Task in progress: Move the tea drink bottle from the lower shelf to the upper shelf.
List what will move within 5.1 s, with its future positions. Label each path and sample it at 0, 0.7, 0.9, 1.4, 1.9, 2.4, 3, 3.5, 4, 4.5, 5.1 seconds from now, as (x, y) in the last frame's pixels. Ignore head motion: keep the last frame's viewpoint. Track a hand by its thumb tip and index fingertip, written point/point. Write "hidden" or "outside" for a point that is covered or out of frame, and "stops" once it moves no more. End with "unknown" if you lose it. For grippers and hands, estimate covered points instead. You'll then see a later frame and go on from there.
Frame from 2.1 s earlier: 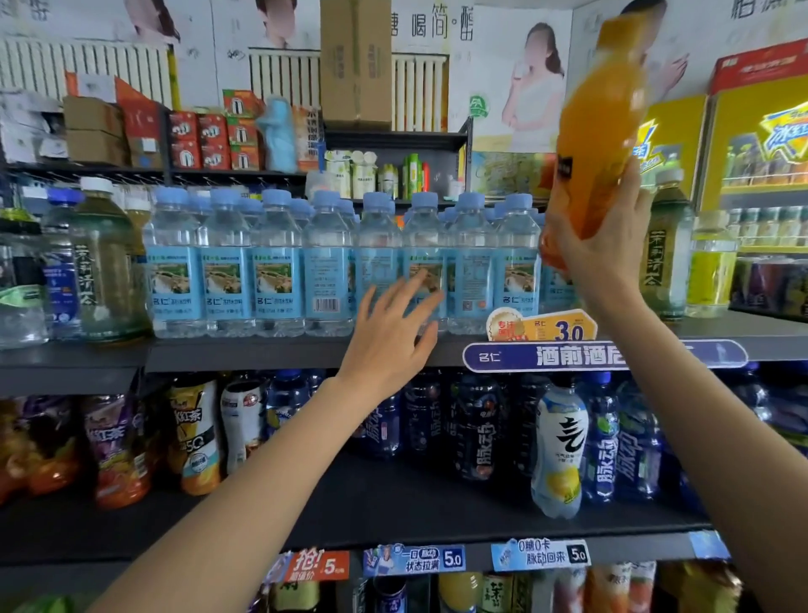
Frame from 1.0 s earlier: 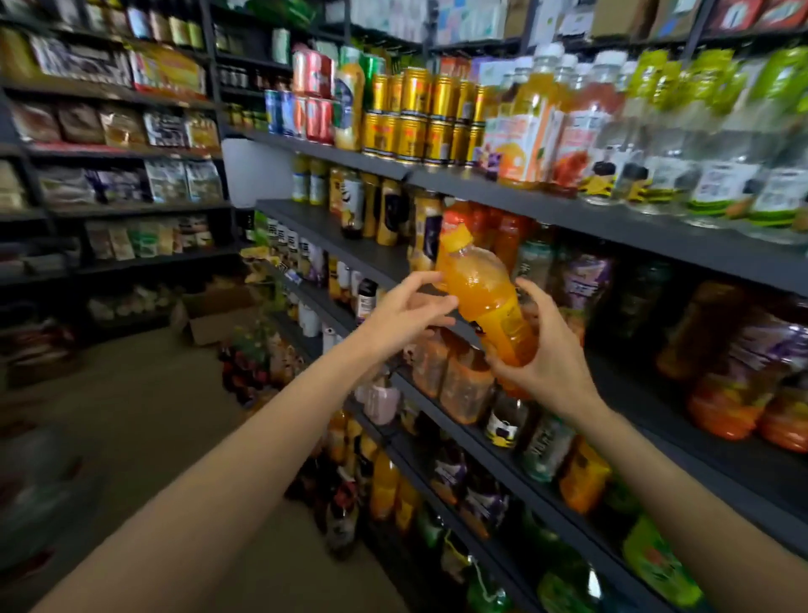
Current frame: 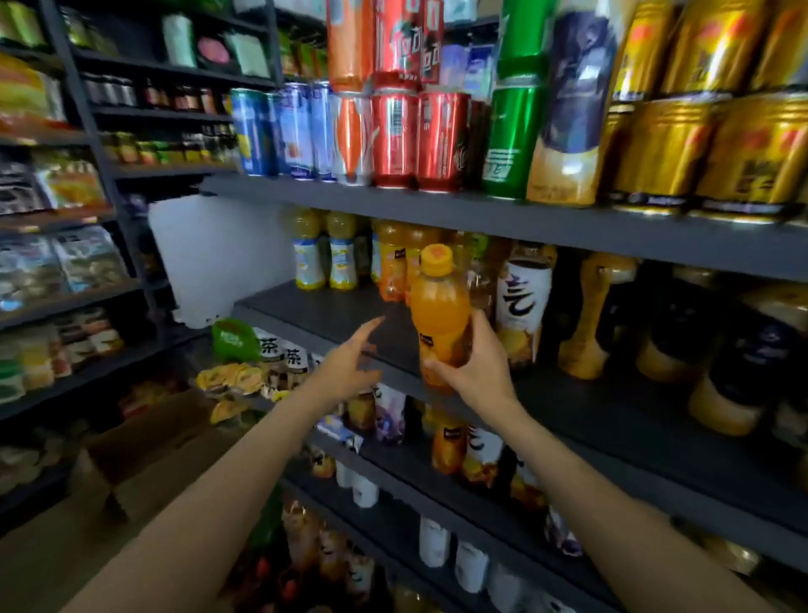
orange juice bottle with yellow cap: (439, 316) (432, 289) (431, 287) (442, 283) (451, 275) (451, 275) (451, 275) hidden hidden hidden hidden
clear bottle with green neck wrap: (478, 278) (469, 290) (484, 289) (455, 299) (455, 299) (454, 308) outside hidden hidden hidden hidden
left hand: (383, 368)/(381, 314) (423, 332)/(410, 306) (422, 327)/(408, 299) (427, 317)/(418, 292) (432, 328)/(446, 303) (413, 327)/(416, 307) outside unknown
right hand: (419, 357)/(448, 310) (439, 301)/(487, 287) (453, 294)/(506, 282) (432, 305)/(475, 275) (430, 307)/(475, 275) (427, 323)/(468, 287) outside unknown

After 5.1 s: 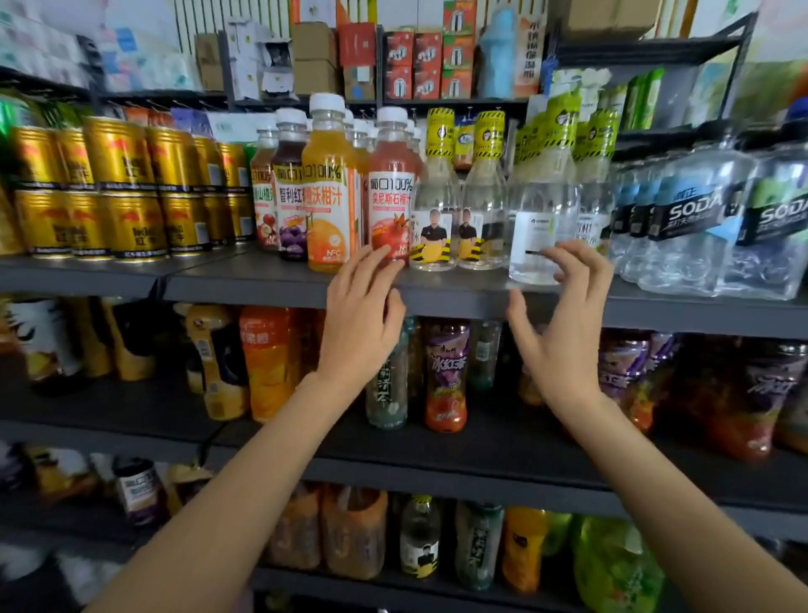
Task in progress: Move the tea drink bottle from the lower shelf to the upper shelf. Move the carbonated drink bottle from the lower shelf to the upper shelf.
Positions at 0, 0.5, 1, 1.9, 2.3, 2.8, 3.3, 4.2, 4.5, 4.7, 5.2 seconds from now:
iced tea bottle with purple label: (446, 374) (449, 364) (463, 384) (741, 417) (728, 406) (691, 378) (683, 376) hidden hidden hidden hidden
iced tea bottle with purple label: (619, 373) (619, 373) (619, 373) (619, 373) (615, 384) (613, 383) (631, 387) (688, 391) stops
iced tea bottle with purple label: (761, 394) (761, 394) (761, 394) (761, 394) (761, 394) (761, 394) (758, 390) (738, 391) (741, 392) (749, 400) (749, 400)
left hand: (391, 287)/(398, 262) (328, 423)/(331, 386) (356, 443)/(360, 414) (604, 452)/(577, 414) (621, 435)/(577, 399) (620, 435)/(579, 399) (631, 434)/(593, 403) (688, 438)/(646, 407) (690, 437)/(646, 407) (651, 426)/(622, 400) (597, 394)/(562, 371)
right hand: (518, 285)/(544, 249) (418, 395)/(467, 375) (429, 419)/(466, 401) (706, 459)/(746, 437) (706, 436)/(748, 423) (674, 410)/(708, 399) (731, 430)/(787, 417) (716, 431)/(740, 420) (722, 437)/(744, 422) (743, 440)/(775, 417) (686, 463)/(702, 430)

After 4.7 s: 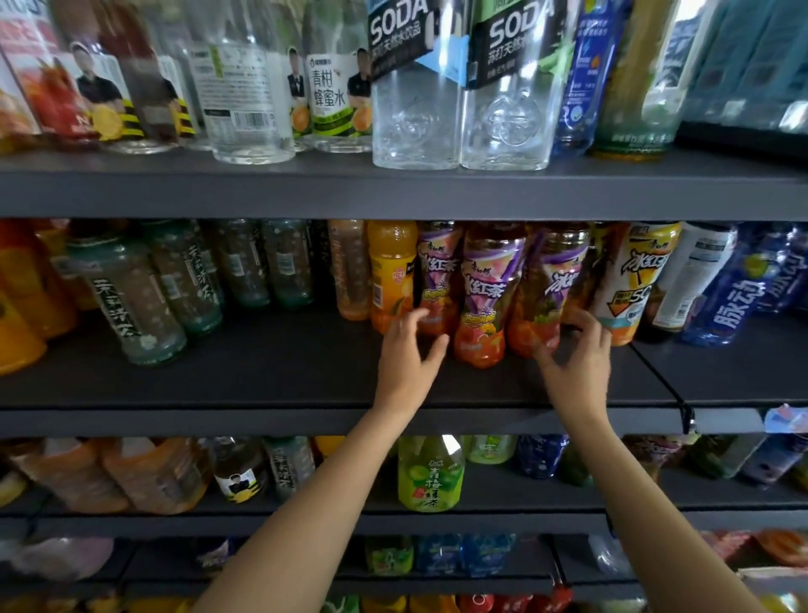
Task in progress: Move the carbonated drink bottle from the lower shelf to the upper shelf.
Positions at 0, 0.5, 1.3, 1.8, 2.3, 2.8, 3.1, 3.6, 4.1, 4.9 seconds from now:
orange juice bottle with yellow cap: (393, 276) (395, 268) (326, 305) (271, 356) (170, 509) (129, 480) (101, 497) outside outside outside
orange juice bottle with yellow cap: (341, 462) (341, 462) (341, 462) (341, 462) (341, 462) (337, 459) (336, 459) outside outside outside
left hand: (446, 333)/(426, 308) (411, 302)/(378, 280) (278, 399)/(279, 375) (192, 444)/(204, 384) (165, 514)/(177, 462) (151, 470)/(133, 431) (127, 487)/(105, 448) outside outside outside
right hand: (535, 339)/(570, 312) (477, 367)/(495, 333) (295, 338)/(323, 308) (228, 405)/(286, 366) (147, 570)/(192, 499) (320, 454)/(367, 415) (309, 463)/(365, 425) outside outside outside

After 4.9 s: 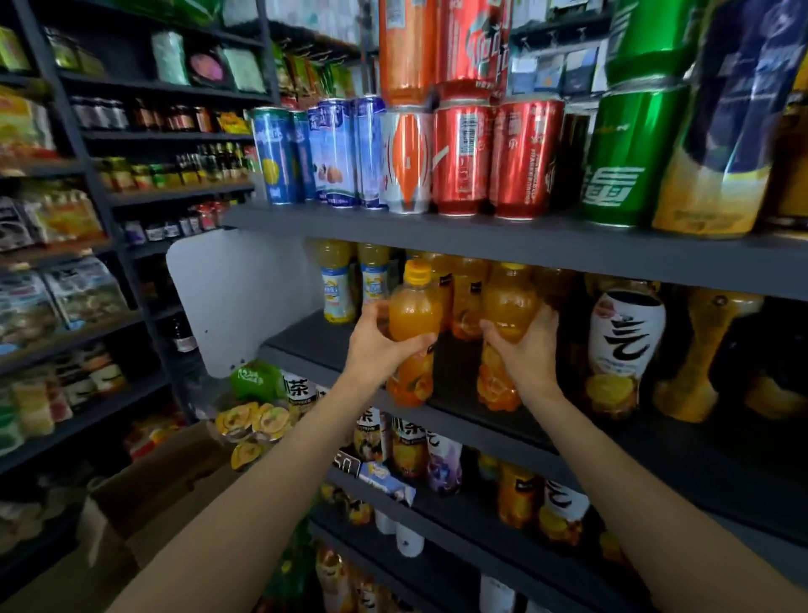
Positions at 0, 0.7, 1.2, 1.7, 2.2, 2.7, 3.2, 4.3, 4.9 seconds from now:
orange juice bottle with yellow cap: (413, 332) (380, 304) (433, 301) stops
orange juice bottle with yellow cap: (506, 335) (454, 319) (470, 309) stops
orange juice bottle with yellow cap: (516, 494) (516, 494) (516, 494) (516, 494) (516, 494) (526, 487) (505, 524) (551, 308) (530, 340)
dark soda bottle with white lemon label: (621, 350) (621, 350) (621, 350) (621, 350) (621, 350) (621, 350) (621, 350) (621, 350) (592, 386)
left hand: (434, 333)/(396, 302) (390, 347)/(369, 318) (434, 337)/(420, 311) (348, 342)/(350, 324) (374, 470)/(388, 449) (386, 502)/(399, 477) (386, 476)/(400, 454) (438, 378)/(446, 354) (417, 444)/(429, 419)
right hand: (482, 321)/(527, 290) (431, 361)/(473, 342) (455, 336)/(497, 331) (441, 355)/(466, 345) (449, 521)/(478, 514) (489, 480)/(538, 494) (456, 548)/(496, 535) (487, 348)/(537, 337) (530, 427)/(575, 410)

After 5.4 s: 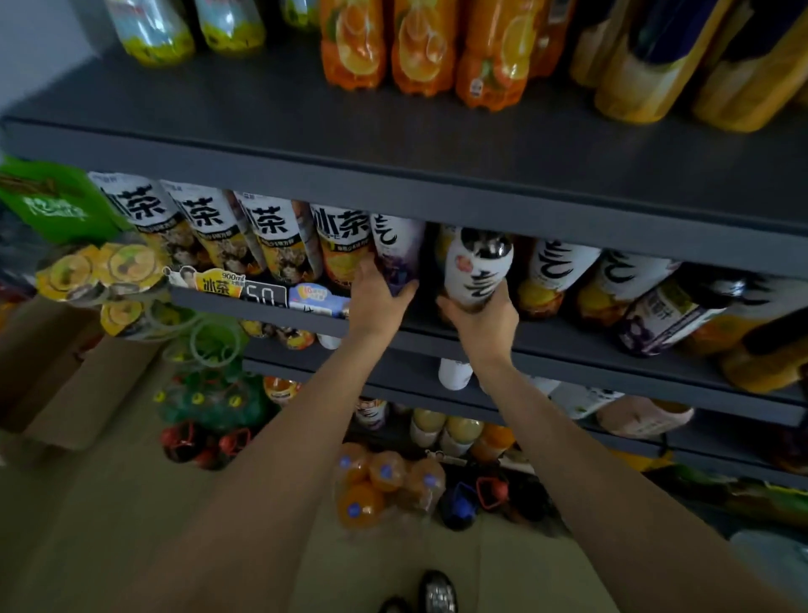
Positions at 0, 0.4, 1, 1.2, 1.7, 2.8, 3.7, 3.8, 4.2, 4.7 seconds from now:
dark soda bottle with white lemon label: (553, 278) (553, 278) (510, 265) (513, 271) stops
dark soda bottle with white lemon label: (619, 287) (619, 287) (619, 287) (619, 287) (632, 279) (588, 291) stops
dark grape juice bottle: (675, 311) (675, 311) (675, 311) (675, 311) (690, 307) (648, 294) (631, 298) stops
orange soda bottle with white label: (745, 316) (745, 316) (745, 316) (745, 316) (745, 316) (745, 316) (696, 297) (711, 306) (716, 311) (723, 319)
yellow and navy milk tea bottle: (770, 351) (770, 351) (770, 351) (770, 351) (770, 351) outside outside outside hidden hidden
left hand: (416, 278)/(379, 253) (417, 274)/(375, 246) (455, 312)/(432, 274) (454, 318)/(442, 292) (611, 320)/(572, 281) (631, 353)/(612, 344) (691, 344)/(632, 317) (691, 361)/(644, 331) outside outside
right hand: (437, 298)/(472, 283) (493, 312)/(534, 298) (478, 304)/(522, 279) (552, 322)/(591, 316) (649, 333)/(685, 323) (769, 363)/outside (803, 436)/outside outside outside outside

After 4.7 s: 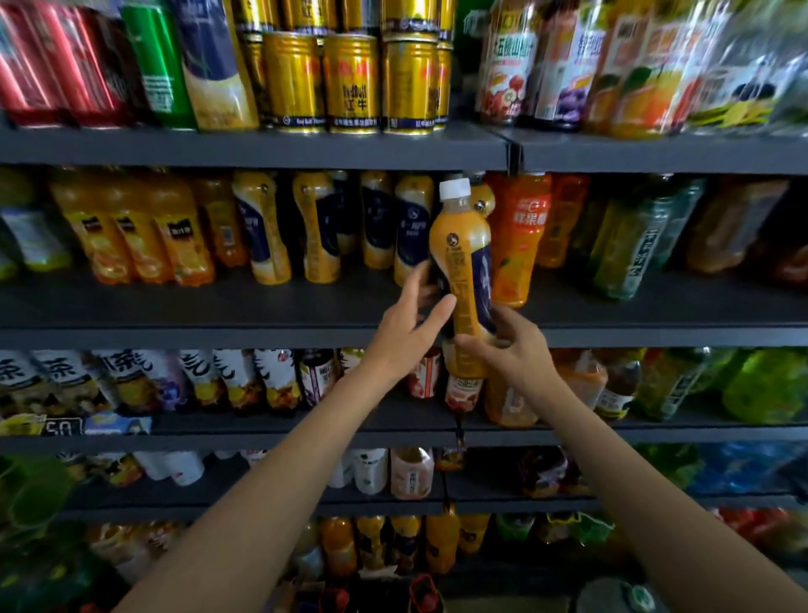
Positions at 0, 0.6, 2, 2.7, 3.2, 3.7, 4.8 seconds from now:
yellow and navy milk tea bottle: (462, 272) (371, 245) (312, 234) stops
yellow and navy milk tea bottle: (413, 227) (413, 227) (413, 227) (413, 227) (367, 235) (342, 231) (345, 236)
yellow and navy milk tea bottle: (463, 237) (463, 237) (463, 237) (463, 237) (463, 237) (463, 237) (386, 236)
left hand: (455, 298)/(435, 259) (301, 296)/(281, 275) (292, 272)/(269, 236) (285, 277)/(253, 245) (280, 277)/(255, 247) (318, 279)/(313, 259) (357, 276)/(331, 256)
right hand: (453, 336)/(468, 308) (358, 282)/(380, 261) (297, 263)/(334, 236) (351, 265)/(382, 248) (355, 276)/(385, 258) (418, 272)/(441, 252) (372, 280)/(403, 255)

